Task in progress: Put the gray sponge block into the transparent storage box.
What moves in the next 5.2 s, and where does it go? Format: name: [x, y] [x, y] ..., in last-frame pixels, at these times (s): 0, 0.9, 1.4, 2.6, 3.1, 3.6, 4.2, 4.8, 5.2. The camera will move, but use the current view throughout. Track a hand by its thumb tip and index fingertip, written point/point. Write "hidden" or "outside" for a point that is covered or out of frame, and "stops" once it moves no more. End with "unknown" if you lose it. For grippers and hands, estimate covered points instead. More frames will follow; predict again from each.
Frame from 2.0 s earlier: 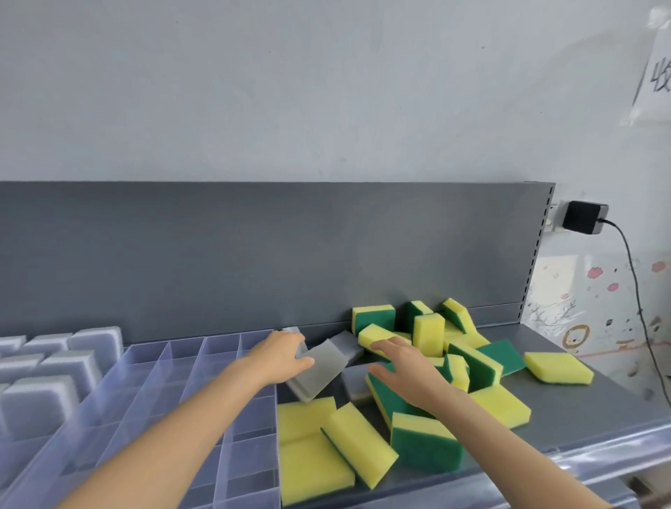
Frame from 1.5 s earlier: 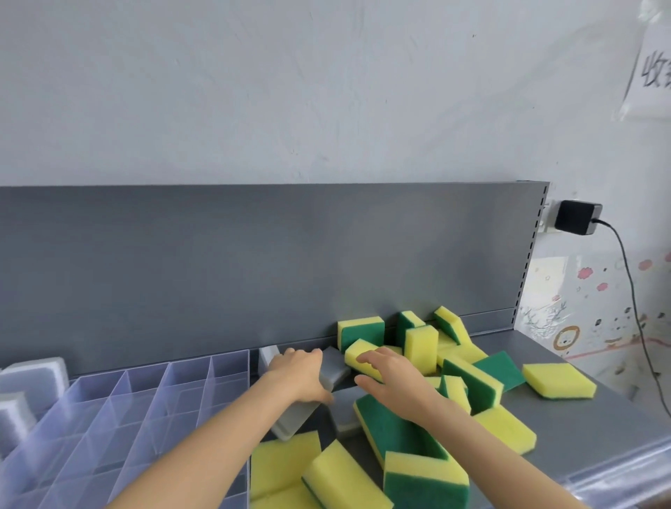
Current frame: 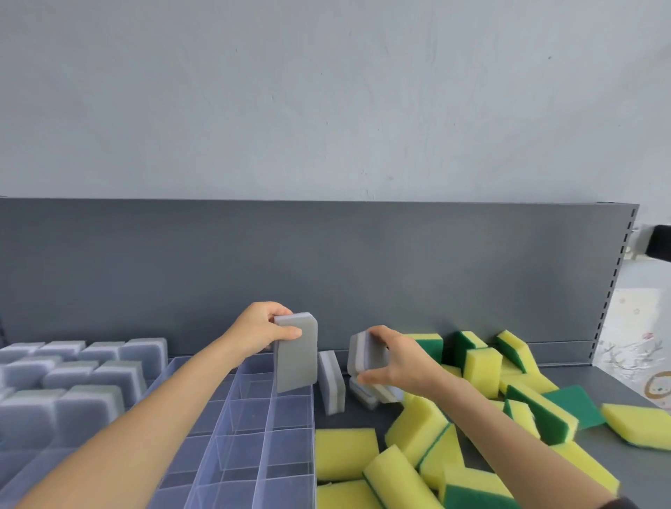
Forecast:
gray sponge block: [296, 353] [147, 389] [8, 421] outside outside outside outside outside [1, 455]
gray sponge block: [367, 358] [255, 398] [105, 437] [18, 459] [22, 468] [18, 468] stops
left hand: [298, 333]/[297, 323] [149, 376]/[141, 356] outside outside outside/[14, 418] outside outside outside outside/[4, 415]
right hand: [352, 374]/[362, 327] [233, 391]/[256, 330] [88, 412]/[137, 377] [41, 435]/[65, 400] [43, 452]/[62, 420] [43, 450]/[63, 412] [57, 452]/[94, 394] [82, 456]/[118, 400] [109, 459]/[143, 408]

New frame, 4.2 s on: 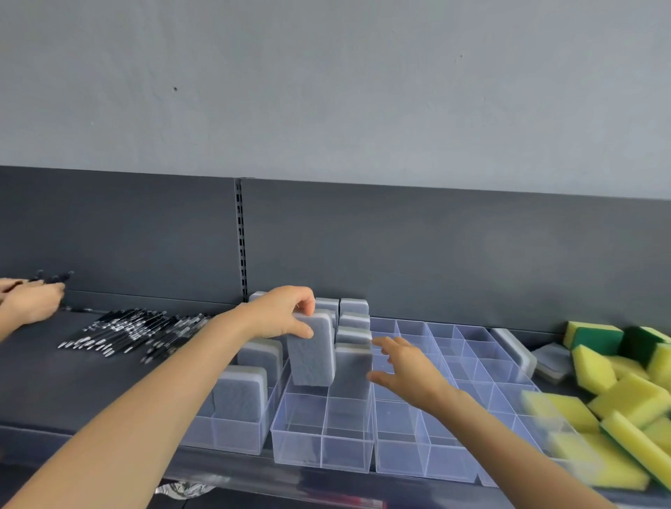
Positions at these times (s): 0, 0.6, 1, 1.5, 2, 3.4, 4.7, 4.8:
gray sponge block: [311, 349] [305, 367] [298, 365] stops
gray sponge block: [514, 352] [514, 352] [514, 352] [514, 352] [514, 352] [526, 348] [426, 324] [403, 326]
gray sponge block: [553, 360] [553, 360] [553, 360] [553, 360] [553, 360] [547, 351] [489, 326] [465, 331]
left hand: [312, 332]/[310, 316] [305, 355]/[309, 344] [327, 355]/[325, 337] [416, 365]/[417, 341] [534, 353]/[523, 339] [522, 321]/[512, 314] [429, 303]/[417, 289] [408, 305]/[398, 291]
right hand: [365, 368]/[369, 333] [382, 374]/[386, 340] [398, 380]/[402, 348] [480, 388]/[488, 361] [618, 374]/[612, 350] [554, 363]/[532, 330] [478, 336]/[477, 293] [452, 339]/[455, 299]

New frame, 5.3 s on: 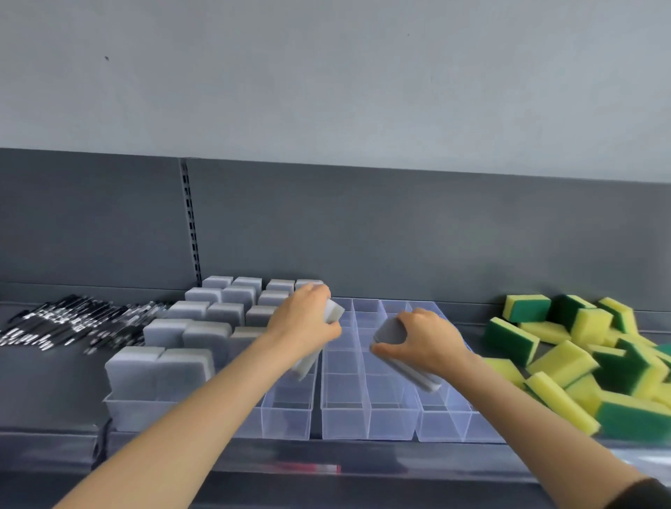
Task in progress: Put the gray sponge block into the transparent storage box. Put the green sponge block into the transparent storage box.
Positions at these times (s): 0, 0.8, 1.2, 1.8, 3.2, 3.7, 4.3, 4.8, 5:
gray sponge block: [318, 341] [343, 377] [347, 373] [245, 339] [240, 379] [240, 379] hidden hidden hidden
gray sponge block: [403, 355] [440, 382] [439, 370] [323, 356] [287, 379] [287, 379] hidden hidden hidden
left hand: [331, 317]/[323, 304] [369, 349]/[354, 344] [375, 351]/[359, 333] [257, 316]/[267, 297] [258, 359]/[265, 331] [332, 332]/[333, 316] [413, 350]/[409, 327] [525, 350]/[512, 327] [554, 355]/[539, 331]
right hand: [372, 342]/[397, 329] [400, 360]/[403, 334] [399, 344]/[408, 328] [305, 331]/[317, 314] [285, 365]/[295, 327] [374, 348]/[384, 317] [507, 372]/[520, 340] [625, 378]/[631, 348] [655, 384]/[659, 356]

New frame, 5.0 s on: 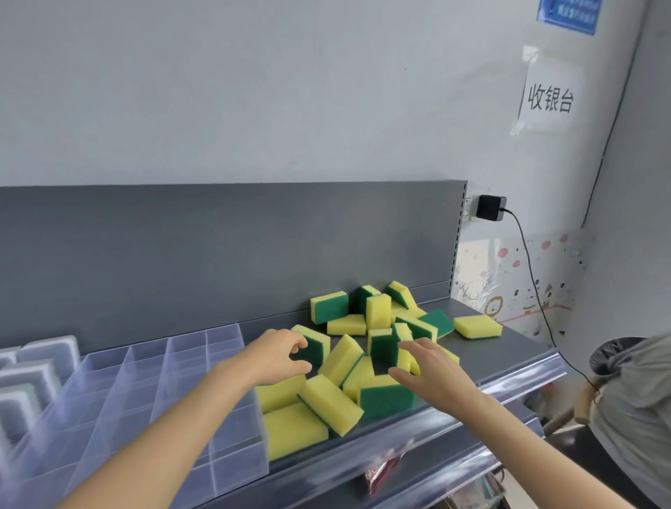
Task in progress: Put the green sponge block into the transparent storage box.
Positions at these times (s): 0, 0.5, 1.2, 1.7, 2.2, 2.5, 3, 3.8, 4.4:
green and yellow sponge: [342, 360] [342, 360] [341, 342] [312, 318] [183, 325] [94, 334] [83, 326] [108, 356] [101, 357]
green and yellow sponge: [402, 344] [402, 344] [400, 333] [382, 326] [301, 334] [225, 328] [145, 323] [145, 345] [147, 343]
left hand: [311, 361]/[307, 337] [368, 350]/[353, 328] [349, 319]/[346, 307] [305, 298]/[310, 285] [170, 306]/[180, 291] [75, 322]/[86, 303] [62, 313]/[81, 299] [84, 348]/[107, 337] [106, 334]/[114, 325]
right hand: [387, 362]/[396, 333] [397, 339]/[409, 330] [406, 322]/[407, 302] [394, 314]/[385, 294] [310, 315]/[303, 296] [235, 314]/[232, 294] [170, 316]/[161, 301] [164, 338]/[149, 333] [167, 333]/[166, 307]

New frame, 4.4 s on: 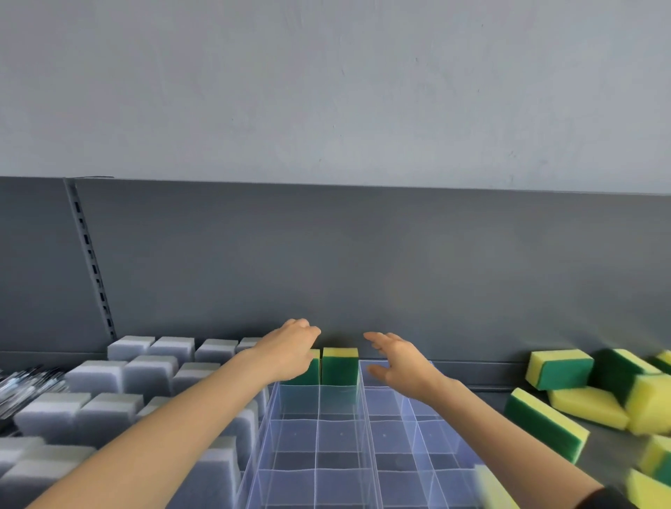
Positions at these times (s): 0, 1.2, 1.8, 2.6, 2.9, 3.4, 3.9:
green and yellow sponge: outside outside outside outside [652, 415] [562, 390] [333, 371]
green and yellow sponge: outside outside outside outside outside [661, 416] [423, 384]
left hand: [309, 347]/[313, 336] [609, 400]/[602, 377] outside outside/[667, 401] [668, 414]/[648, 391] [548, 382]/[551, 360] [327, 360]/[336, 338]
right hand: [367, 361]/[363, 327] outside outside outside outside [637, 379]/[615, 351] [428, 357]/[421, 329]

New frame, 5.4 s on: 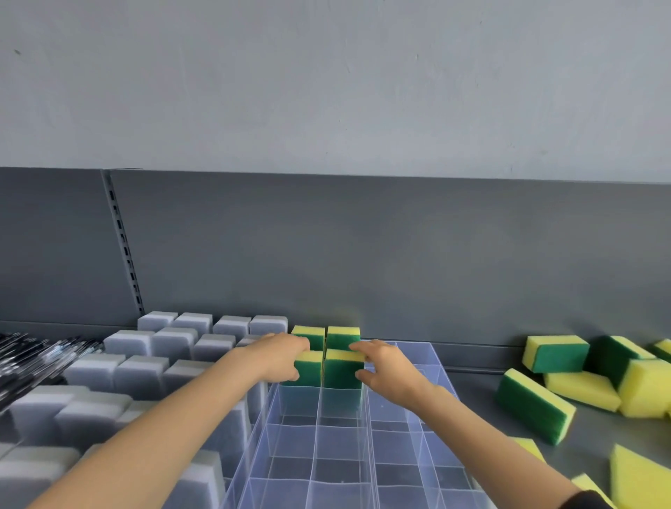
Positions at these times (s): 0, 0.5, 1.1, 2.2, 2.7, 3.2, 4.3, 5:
green and yellow sponge: outside outside outside outside outside outside [606, 374] [337, 347]
green and yellow sponge: outside outside outside outside outside outside outside [434, 360]
left hand: [293, 368]/[304, 351] [357, 359]/[363, 329] [470, 396]/[473, 357] outside outside outside [615, 354]/[624, 344] [339, 331]/[341, 316]
right hand: [357, 365]/[348, 338] [414, 368]/[416, 337] [584, 428]/[589, 387] outside outside outside outside [455, 339]/[438, 323]

